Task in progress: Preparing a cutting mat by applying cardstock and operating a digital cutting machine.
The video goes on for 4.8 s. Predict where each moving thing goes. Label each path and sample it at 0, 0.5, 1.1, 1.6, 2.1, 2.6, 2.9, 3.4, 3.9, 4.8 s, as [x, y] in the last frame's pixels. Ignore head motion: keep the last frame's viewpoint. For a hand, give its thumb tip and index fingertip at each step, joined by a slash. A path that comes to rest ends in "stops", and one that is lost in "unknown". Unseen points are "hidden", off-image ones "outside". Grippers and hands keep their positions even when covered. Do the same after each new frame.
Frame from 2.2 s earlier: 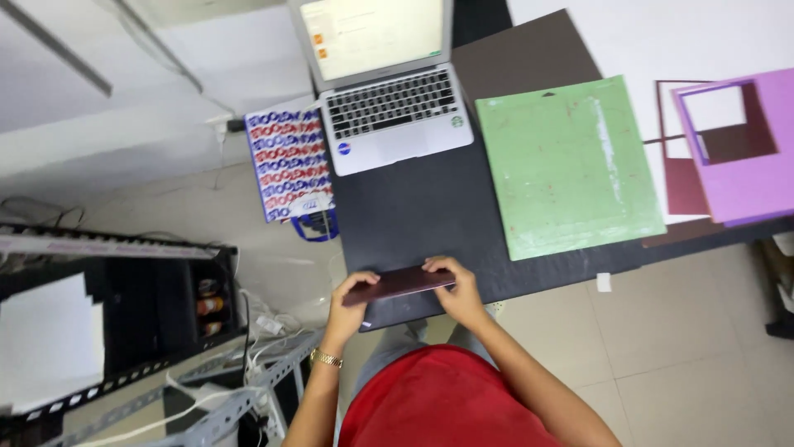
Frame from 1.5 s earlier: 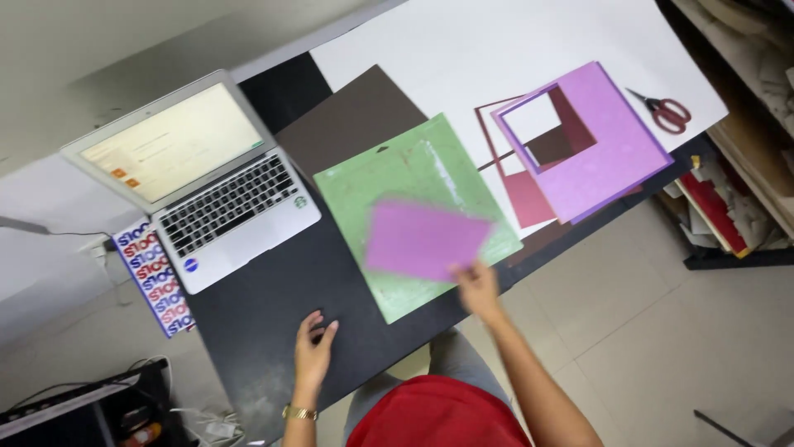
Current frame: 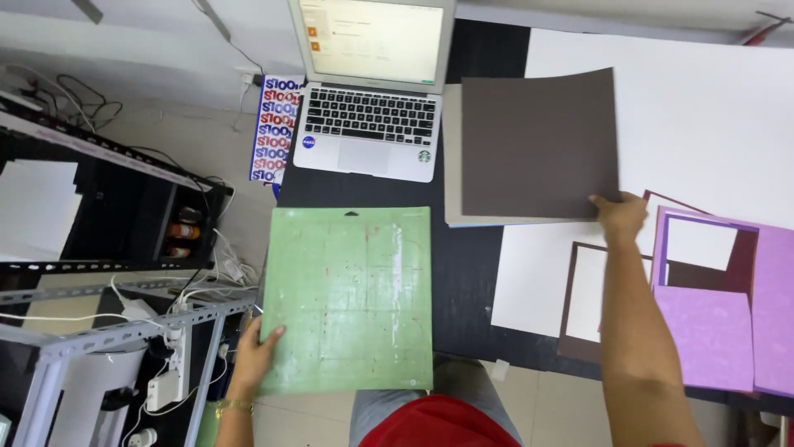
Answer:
green cutting mat: [349, 299] [361, 279] [379, 282] stops
dark brown cardstock sheet: [538, 147] [494, 213] [407, 281] [322, 336] [341, 347] [300, 353] [348, 333] [366, 285] [360, 273] [364, 273]
left hand: [283, 327]/[279, 313] [287, 300]/[278, 272] [265, 292]/[272, 288] [193, 288]/[191, 280] [177, 294]/[186, 293] [192, 297]/[194, 295] [248, 296]/[229, 300] [300, 299]/[293, 278] [298, 293]/[291, 271] [299, 294]/[293, 270]
right hand: [588, 194]/[607, 196] [526, 307]/[565, 295] [462, 354]/[466, 324] [517, 352]/[527, 340] unknown

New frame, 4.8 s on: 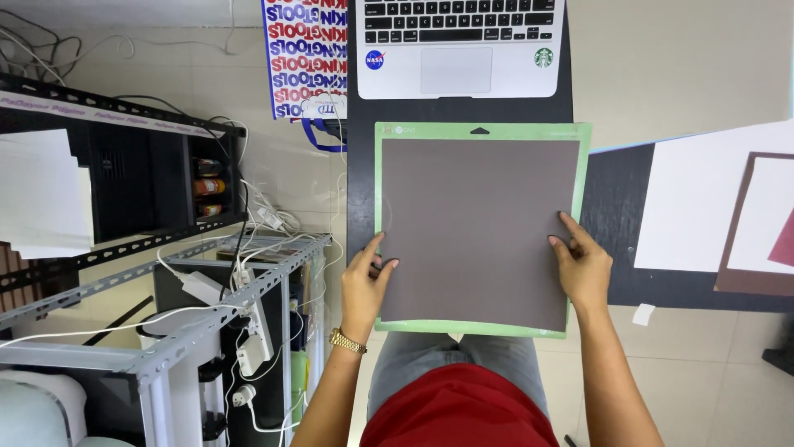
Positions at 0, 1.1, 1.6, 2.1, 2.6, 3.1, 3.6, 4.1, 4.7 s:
dark brown cardstock sheet: [478, 232] [488, 238] [460, 239] [468, 242] [480, 233] stops
left hand: [395, 264]/[382, 237] [412, 317]/[385, 279] [396, 234]/[390, 201] [406, 233]/[394, 199] [397, 218]/[395, 188] [391, 216]/[390, 182] stops
right hand: [554, 243]/[564, 220] [572, 216]/[572, 189] [474, 156]/[461, 142] [560, 224]/[574, 202] [566, 216]/[587, 187] [565, 216]/[586, 187] [552, 212]/[570, 186] stops

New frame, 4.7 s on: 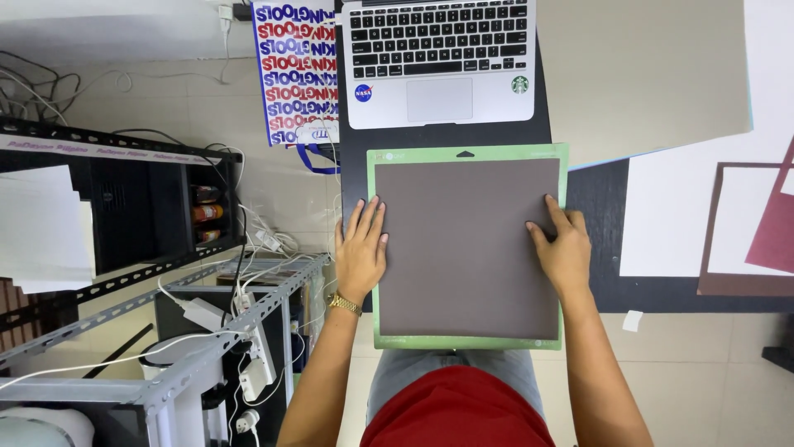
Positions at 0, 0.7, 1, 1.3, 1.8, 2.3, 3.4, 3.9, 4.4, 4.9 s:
small piece of masking tape: [631, 320] [631, 320] [631, 320] [631, 320] [631, 320] [631, 320] [627, 315] [769, 416] outside outside
left hand: [385, 234]/[385, 206] [385, 234]/[385, 204] [385, 234]/[385, 204] [386, 234]/[385, 204] [385, 233]/[385, 204] [388, 234]/[387, 204] [539, 271]/[543, 236] [778, 409]/[787, 399] outside outside
right hand: [532, 226]/[549, 200] [528, 226]/[543, 199] [527, 227]/[543, 200] [528, 226]/[544, 199] [528, 225]/[544, 197] [527, 224]/[543, 197] [627, 312]/[624, 309] [749, 398]/[753, 390] outside [773, 422]/[780, 431]

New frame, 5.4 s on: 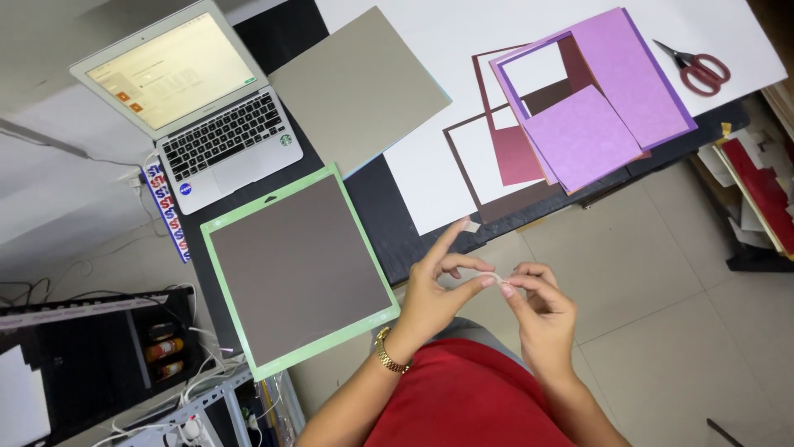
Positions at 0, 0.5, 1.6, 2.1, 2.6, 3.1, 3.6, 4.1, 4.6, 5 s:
small piece of masking tape: [494, 278] [489, 273] [351, 255] [320, 172] [340, 175] [333, 175] [339, 176] stops
small piece of masking tape: hidden hidden [377, 268] [367, 223] [358, 189] [352, 162] [348, 157] [317, 185] [322, 192] [408, 259]
small piece of masking tape: [471, 226] [477, 236] hidden hidden hidden hidden [285, 182] [284, 183] [284, 182] hidden
left hand: [494, 281]/[468, 219] [488, 277]/[479, 237] [378, 263]/[350, 248] [331, 194]/[307, 169] [345, 193]/[318, 170] [340, 192]/[313, 169] [321, 195]/[280, 184] [313, 197]/[278, 186] [312, 196]/[278, 185] [353, 219]/[342, 197]
right hand: [504, 287]/[505, 281] [496, 278]/[500, 268] [385, 267]/[386, 270] [355, 198]/[356, 195] [348, 175]/[349, 176] [349, 176]/[350, 158] [344, 166]/[346, 151] [319, 182]/[320, 178] [326, 189]/[327, 190] [409, 263]/[413, 264]

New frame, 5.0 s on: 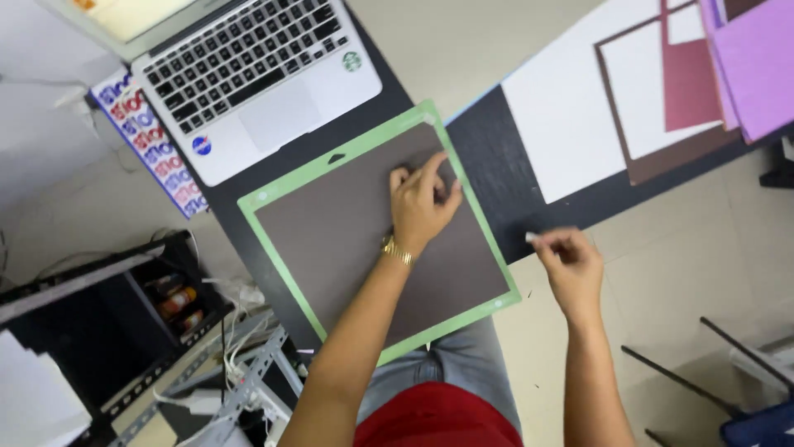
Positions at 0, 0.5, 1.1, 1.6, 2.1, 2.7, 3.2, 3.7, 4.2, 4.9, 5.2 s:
small piece of masking tape: [531, 237] [503, 296] [501, 290] [502, 290] [500, 297] hidden hidden hidden hidden [431, 329] [431, 329]
small piece of masking tape: hidden hidden hidden hidden hidden [439, 271] [379, 282] [298, 248] [239, 223] [246, 214] [249, 211]
left hand: [454, 185]/[442, 155] [504, 274]/[479, 216] [505, 276]/[481, 214] [504, 275]/[481, 213] [504, 274]/[478, 213] [406, 294]/[434, 257] [400, 288]/[392, 273] [308, 277]/[311, 275] [328, 231]/[303, 218] [336, 226]/[309, 212] [336, 225]/[308, 211]
right hand: [533, 242]/[539, 244] [510, 307]/[508, 301] [516, 297]/[512, 295] [510, 287]/[514, 280] [504, 296]/[501, 295] [452, 277]/[450, 262] [399, 281]/[397, 275] [338, 292]/[337, 297] [256, 215]/[249, 217] [260, 205]/[254, 209] [264, 202]/[253, 203]

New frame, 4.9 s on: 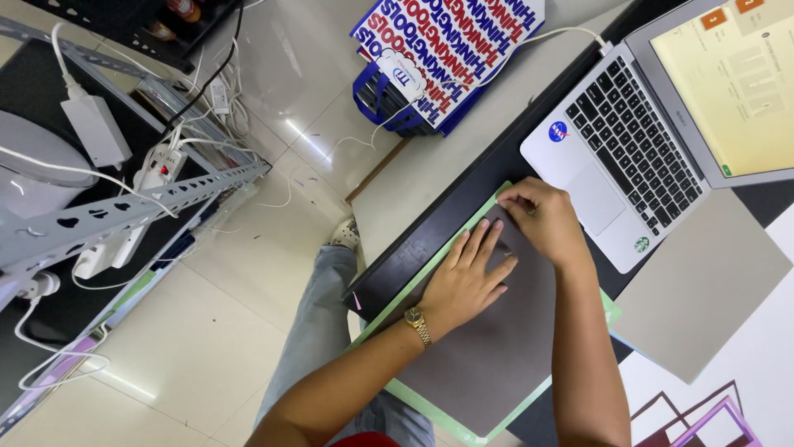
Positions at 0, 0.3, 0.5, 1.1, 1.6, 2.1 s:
right hand: [504, 204]/[498, 198] [503, 204]/[500, 194] [508, 201]/[505, 193] [502, 201]/[497, 197] [521, 203]/[512, 197] [545, 222]/[545, 196]

